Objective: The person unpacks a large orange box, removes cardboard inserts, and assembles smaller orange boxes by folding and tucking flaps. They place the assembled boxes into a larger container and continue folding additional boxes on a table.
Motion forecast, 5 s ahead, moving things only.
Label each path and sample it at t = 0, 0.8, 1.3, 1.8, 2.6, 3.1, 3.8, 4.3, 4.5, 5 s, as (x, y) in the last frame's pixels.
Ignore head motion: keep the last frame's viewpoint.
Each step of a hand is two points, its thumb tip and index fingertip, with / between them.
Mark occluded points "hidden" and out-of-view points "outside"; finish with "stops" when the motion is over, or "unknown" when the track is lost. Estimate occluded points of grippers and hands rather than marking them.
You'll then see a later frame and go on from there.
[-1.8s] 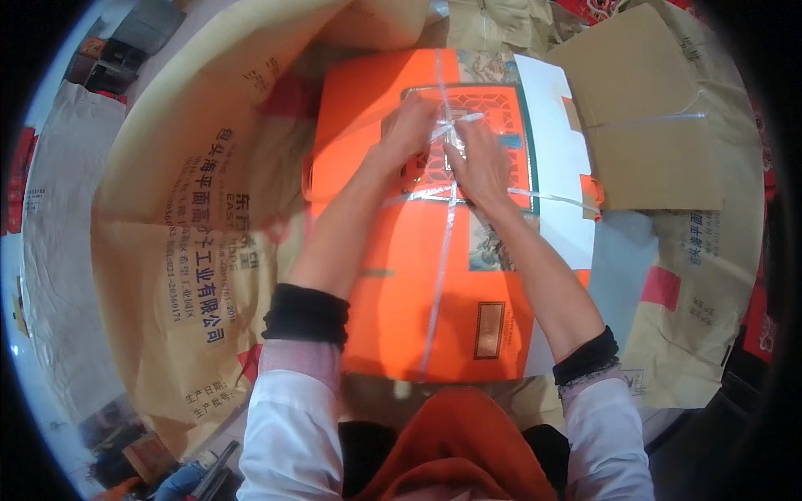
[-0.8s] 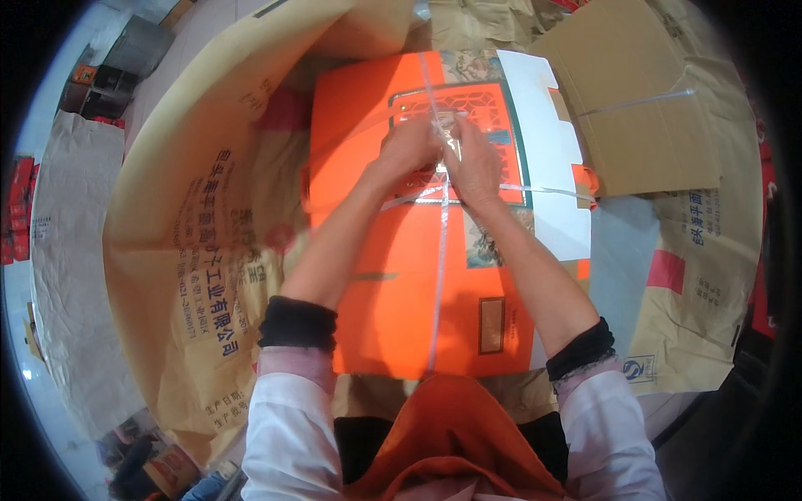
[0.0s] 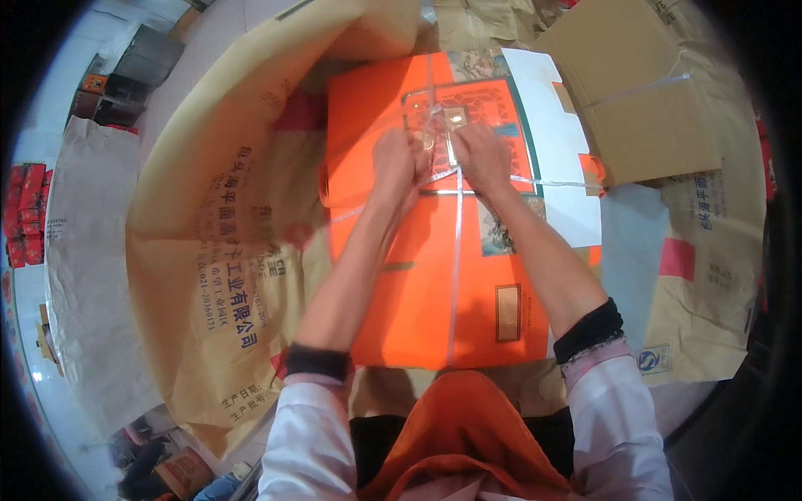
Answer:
orange printed gift box: (454, 215) (454, 215) (454, 215) (454, 215) (454, 215) (460, 216) (478, 232) (151, 158) (130, 166) (436, 210)
clear plastic tie strap: (459, 172) (444, 183) (448, 183) (450, 180) (623, 348) hidden hidden hidden hidden hidden
left hand: (408, 142)/(405, 149) (383, 110)/(388, 121) (418, 142)/(408, 147) (432, 231)/(435, 246) (378, 376)/(375, 371) (366, 339)/(355, 325) (413, 367)/(397, 341) (148, 378)/(142, 352) (160, 397)/(153, 377) (415, 379)/(435, 355)
right hand: (454, 137)/(460, 139) (455, 142)/(454, 138) (453, 145)/(454, 143) (446, 164)/(442, 160) (617, 383)/(621, 379) (600, 318)/(599, 303) (697, 402)/(675, 324) (673, 234)/(658, 217) (648, 251)/(637, 239) (623, 271)/(603, 269)

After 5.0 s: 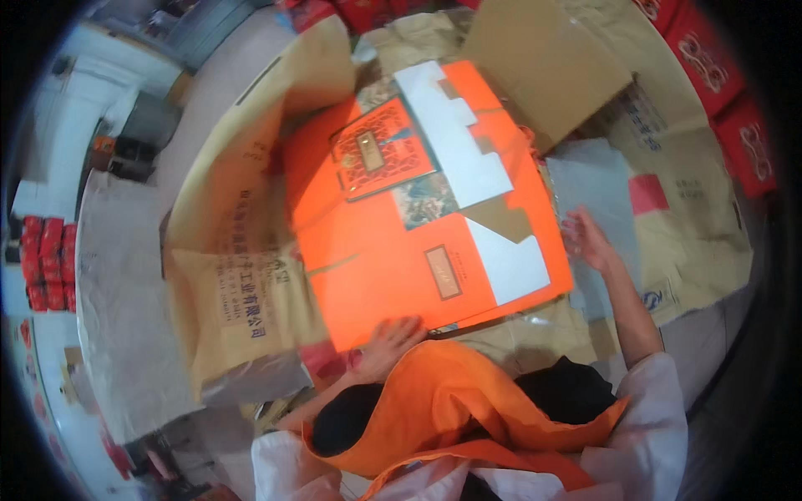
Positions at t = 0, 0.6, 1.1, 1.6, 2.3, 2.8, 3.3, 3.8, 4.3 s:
orange printed gift box: (401, 213) (400, 208) (411, 202) (413, 202) (417, 203) (378, 210) (310, 238) (265, 252) hidden
stack of flat orange boxes: (514, 188) (489, 188) (474, 186) (459, 185) (455, 197) (473, 199) (408, 195) (333, 210) (303, 225)
left hand: (409, 358)/(420, 329) (323, 304)/(327, 307) (344, 306)/(347, 308) (346, 303)/(352, 300) (345, 305)/(351, 306) (327, 309)/(338, 306) (287, 368)/(299, 362) (284, 330)/(297, 319) (232, 321)/(252, 305)
right hand: (579, 208)/(563, 216) (552, 249)/(539, 250) (559, 248)/(541, 256) (540, 238)/(536, 232) (547, 223)/(538, 236) (558, 251)/(546, 257) (534, 297)/(518, 276) (447, 372)/(427, 302) (376, 401)/(346, 331)

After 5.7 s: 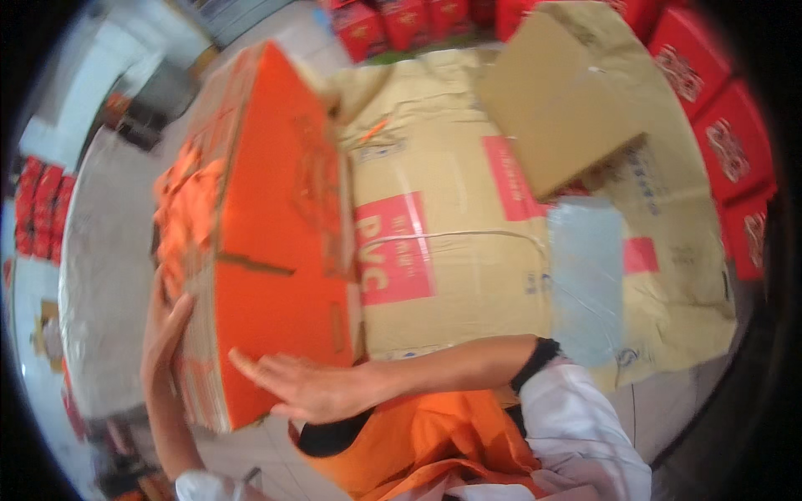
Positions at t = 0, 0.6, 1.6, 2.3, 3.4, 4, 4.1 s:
orange printed gift box: hidden hidden (421, 243) (425, 253) (415, 224) (377, 226) (373, 224)
stack of flat orange boxes: (257, 238) (256, 236) (435, 259) hidden (423, 320) stops
left hand: (189, 295)/(172, 259) (189, 291)/(169, 256) (379, 263)/(362, 243) (336, 292)/(331, 285) (258, 271)/(248, 251) (255, 276)/(246, 260) (254, 276)/(245, 261)
right hand: (275, 411)/(237, 347) (278, 401)/(238, 350) (538, 313)/(542, 297) (550, 314)/(548, 301) (652, 135)/(683, 123) (635, 131)/(655, 106) (639, 132)/(657, 101)

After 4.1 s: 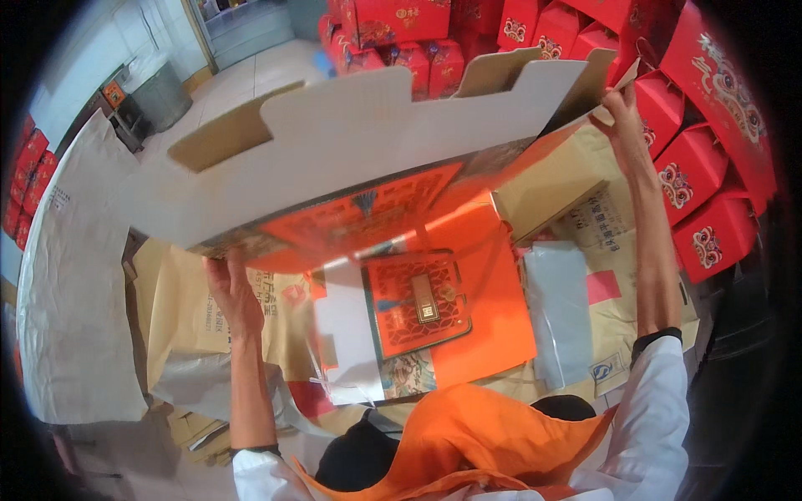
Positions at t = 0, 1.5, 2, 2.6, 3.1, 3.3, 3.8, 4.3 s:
orange printed gift box: (382, 169) (361, 110) (330, 138) (360, 168) (384, 167) (363, 176) (373, 191) (387, 195)
left hand: (237, 249)/(228, 233) (301, 153)/(283, 132) (296, 201)/(271, 169) (383, 96)/(355, 105) (481, 126)/(427, 131) (454, 127)/(402, 135) (473, 96)/(422, 105) (473, 115)/(438, 139)
right hand: (607, 87)/(617, 72) (430, 44)/(441, 15) (441, 68)/(439, 63) (540, 186)/(540, 179) (571, 74)/(523, 63) (519, 61)/(501, 46) (501, 39)/(488, 26) (528, 77)/(511, 80)

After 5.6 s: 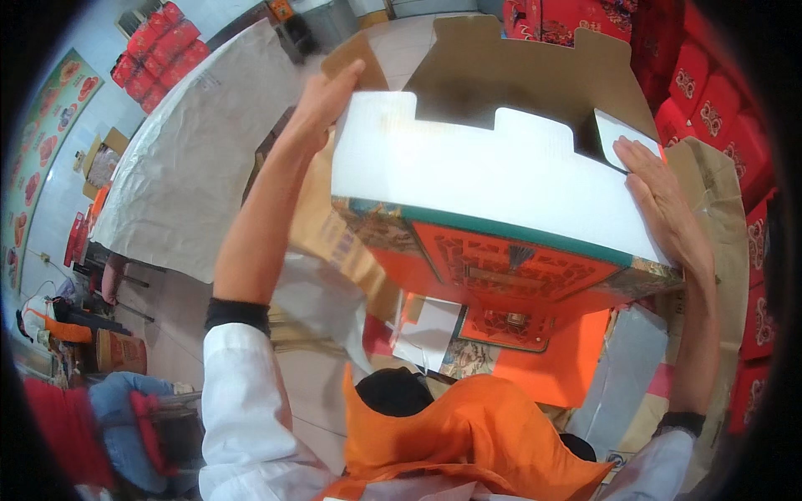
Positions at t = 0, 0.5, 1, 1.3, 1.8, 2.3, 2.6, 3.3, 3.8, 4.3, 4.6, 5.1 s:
orange printed gift box: (495, 188) (514, 198) (520, 203) (517, 211) (527, 196) (522, 206) (518, 211) (519, 197) (537, 95) (535, 222) (535, 241) (592, 223)
left hand: (354, 65)/(348, 66) (373, 118)/(367, 97) (434, 146)/(436, 127) (446, 155)/(436, 117) (446, 90)/(421, 54) (472, 143)/(468, 98) (473, 157)/(477, 91) (402, 102)/(388, 91) (266, 54)/(303, 29) (407, 281)/(410, 270) (345, 274)/(355, 260) (519, 225)/(482, 234)
right hand: (637, 180)/(625, 151) (630, 182)/(621, 153) (615, 183)/(608, 190) (614, 192)/(608, 190) (658, 123)/(678, 105) (609, 179)/(614, 130) (602, 196)/(591, 115) (662, 162)/(659, 146) unknown

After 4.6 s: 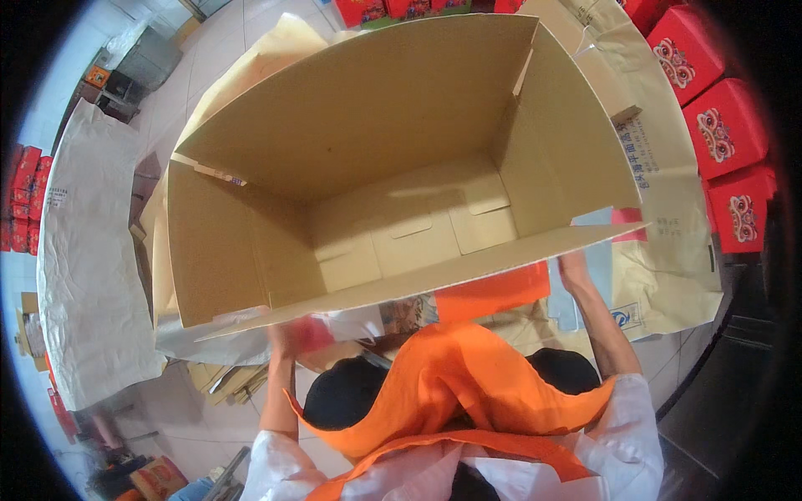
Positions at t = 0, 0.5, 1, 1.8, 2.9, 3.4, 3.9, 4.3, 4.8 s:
orange printed gift box: (401, 188) (429, 178) (445, 166) (419, 202) (404, 191) (399, 199) (398, 192) (408, 212) (412, 207)
left hand: (253, 308)/(255, 288) (337, 236)/(312, 256) (360, 295)/(316, 295) (377, 207)/(352, 234) (376, 207)/(324, 232) (370, 224)/(356, 222) (316, 116)/(293, 82) (388, 251)/(391, 206) (368, 149)/(397, 119)
right hand: (559, 222)/(553, 213) (561, 298)/(567, 299) (640, 305)/(658, 245) (628, 217)/(663, 193) (497, 279)/(488, 266) (483, 286)/(486, 234) (494, 290)/(512, 265) (482, 291)/(507, 268) (503, 315)/(512, 296)

